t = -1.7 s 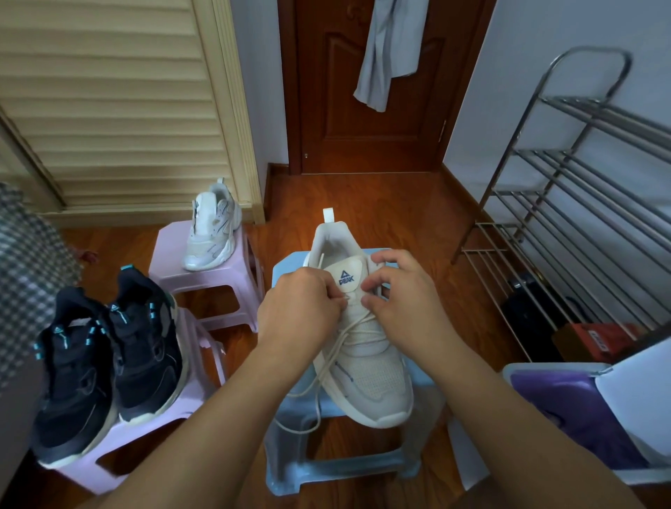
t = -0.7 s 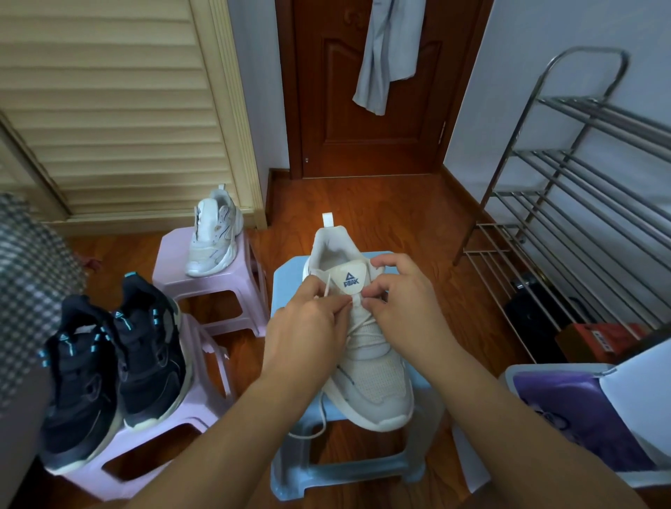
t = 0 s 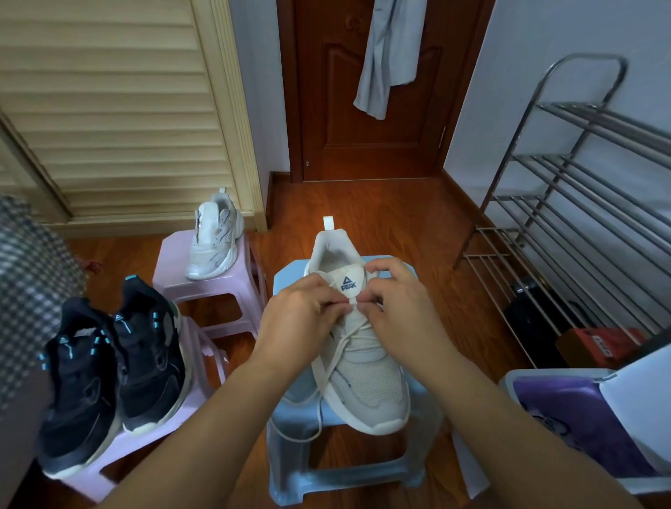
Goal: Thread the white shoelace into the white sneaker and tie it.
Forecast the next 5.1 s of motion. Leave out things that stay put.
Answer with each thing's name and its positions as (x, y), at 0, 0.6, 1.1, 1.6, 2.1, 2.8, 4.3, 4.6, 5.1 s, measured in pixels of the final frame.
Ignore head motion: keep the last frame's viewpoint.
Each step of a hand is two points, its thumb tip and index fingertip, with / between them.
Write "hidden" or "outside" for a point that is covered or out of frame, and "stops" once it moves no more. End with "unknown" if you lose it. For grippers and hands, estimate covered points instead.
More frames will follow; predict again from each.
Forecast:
off-white PEAK sneaker: (356, 336) (356, 328) (347, 317) (304, 332) (303, 332) (311, 335) (309, 332) (319, 334) (335, 346)
white shoelace: (341, 344) (341, 336) (354, 303) (322, 325) (310, 319) (333, 328) (311, 311) (314, 308) (338, 332)
left hand: (349, 303)/(349, 301) (326, 275)/(334, 264) (305, 266)/(297, 284) (297, 278)/(285, 265) (287, 305)/(289, 286) (328, 285)/(338, 275) (260, 285)/(260, 289) (237, 272)/(241, 278) (331, 304)/(341, 309)
right hand: (362, 302)/(357, 306) (362, 296)/(369, 293) (459, 272)/(459, 278) (386, 286)/(385, 265) (329, 308)/(347, 327) (356, 299)/(351, 306) (368, 299)/(346, 296) (380, 292)/(355, 296) (327, 267)/(311, 283)

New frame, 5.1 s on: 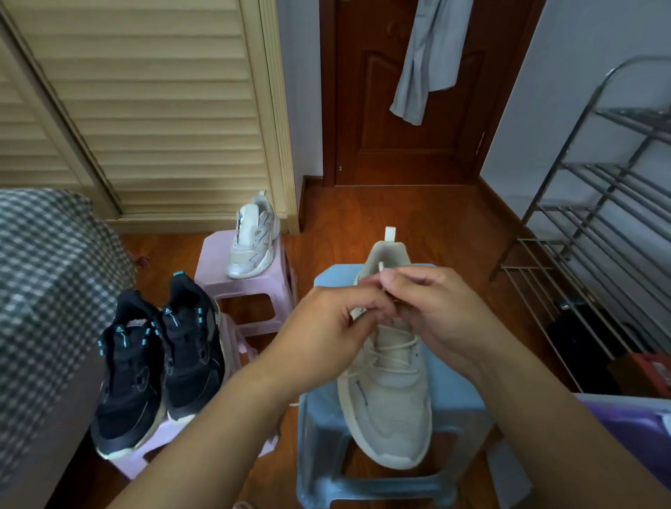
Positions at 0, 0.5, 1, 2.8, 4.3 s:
white shoelace: (388, 341) (396, 331) (384, 342) (363, 315) (402, 340)
left hand: (383, 312)/(394, 317) (377, 294)/(357, 296) (364, 295)/(362, 296) (203, 281)/(205, 281) (358, 363)/(378, 322)
right hand: (381, 275)/(364, 290) (406, 260)/(403, 273) (379, 285)/(375, 291) (390, 279)/(388, 280) (530, 267)/(516, 262)

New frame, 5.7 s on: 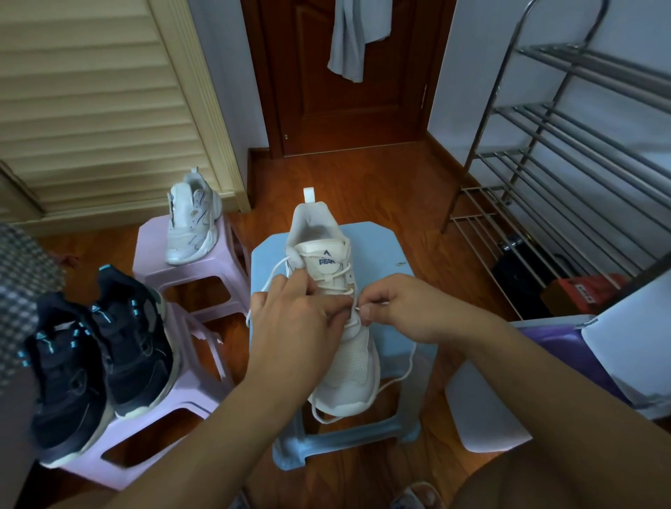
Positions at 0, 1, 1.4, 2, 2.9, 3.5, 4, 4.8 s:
off-white PEAK sneaker: (335, 310) (313, 315) (310, 313) stops
white shoelace: (344, 289) (332, 316) (317, 312) (286, 310) (281, 306) (295, 310) (288, 312) (289, 309)
left hand: (348, 312)/(351, 301) (297, 277)/(303, 281) (298, 276)/(303, 278) (141, 256)/(145, 262) (171, 310)/(178, 291) (252, 307)/(274, 312) (281, 298)/(268, 302) (285, 282)/(284, 280)
right hand: (359, 309)/(363, 325) (381, 341)/(391, 354) (359, 327)/(336, 313) (361, 336)/(333, 346) (367, 331)/(344, 341) (309, 292)/(306, 289) (309, 301)/(308, 298) (311, 301)/(293, 292)

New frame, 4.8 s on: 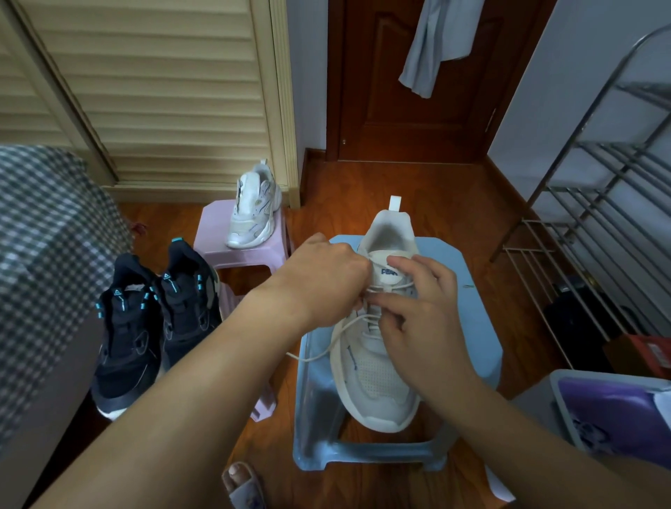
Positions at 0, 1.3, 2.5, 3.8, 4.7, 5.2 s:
off-white PEAK sneaker: (380, 320) (393, 322) (398, 322) (404, 320) (402, 325) (388, 319)
white shoelace: (365, 313) (399, 311) (422, 303) (433, 318) (413, 305) (400, 290)
left hand: (365, 285)/(362, 283) (397, 344)/(392, 282) (413, 308)/(407, 290) (406, 291)/(412, 293) (405, 280)/(402, 252) (364, 253)/(379, 256)
right hand: (386, 309)/(369, 297) (435, 284)/(451, 282) (446, 287)/(446, 280) (435, 287)/(424, 256) (418, 254)/(407, 265) (428, 265)/(413, 252)

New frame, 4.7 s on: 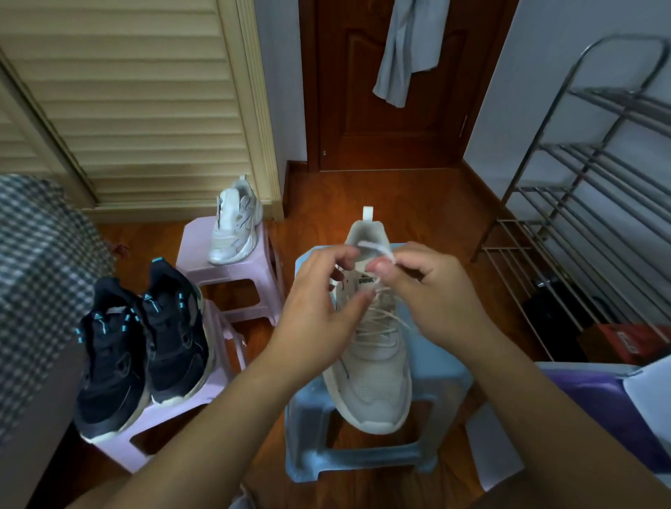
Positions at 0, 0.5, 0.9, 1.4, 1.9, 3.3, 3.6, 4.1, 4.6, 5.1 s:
off-white PEAK sneaker: (368, 330) (360, 325) (353, 320) (357, 321) (357, 321) (359, 326) stops
white shoelace: (377, 310) (365, 296) (338, 290) (389, 336) (368, 306) (363, 311) (365, 315) stops
left hand: (369, 287)/(364, 261) (330, 263)/(344, 266) (220, 256)/(231, 256) (364, 306)/(366, 295) (349, 303)/(349, 295) (354, 291)/(362, 299) (352, 292)/(363, 301) (355, 292)/(365, 299) (345, 291)/(357, 286) (346, 292)/(339, 296)
right hand: (379, 262)/(370, 273) (395, 271)/(381, 259) (394, 270)/(383, 258) (454, 243)/(432, 248) (378, 287)/(380, 287) (378, 296)/(381, 300) (386, 294)/(391, 301) (380, 301)/(387, 302) (371, 298)/(367, 301) (365, 297)/(374, 299)

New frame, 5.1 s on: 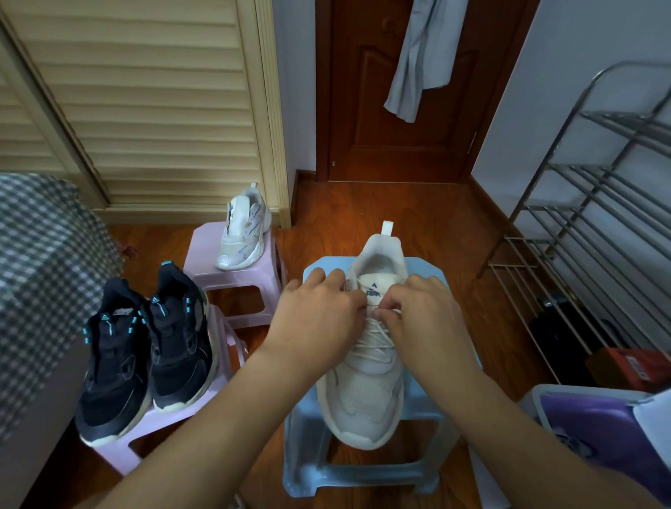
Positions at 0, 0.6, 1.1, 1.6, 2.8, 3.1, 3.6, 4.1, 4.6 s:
white shoelace: (372, 331) (356, 308) (348, 316) (353, 317) (353, 322) (353, 319) (354, 324) (350, 320) (370, 314)
left hand: (356, 305)/(349, 309) (240, 233)/(247, 235) (245, 245)/(252, 252) (310, 288)/(315, 283) (341, 284)/(342, 294) (337, 283)/(338, 294) (341, 283)/(338, 293) (346, 281)/(338, 298) (356, 287)/(350, 270)
right hand: (375, 311)/(384, 314) (384, 304)/(379, 312) (398, 294)/(379, 288) (370, 293)/(360, 285) (362, 295)/(355, 284) (358, 297)/(352, 284) (360, 295)/(352, 296) (357, 292)/(351, 292) (404, 282)/(399, 284)

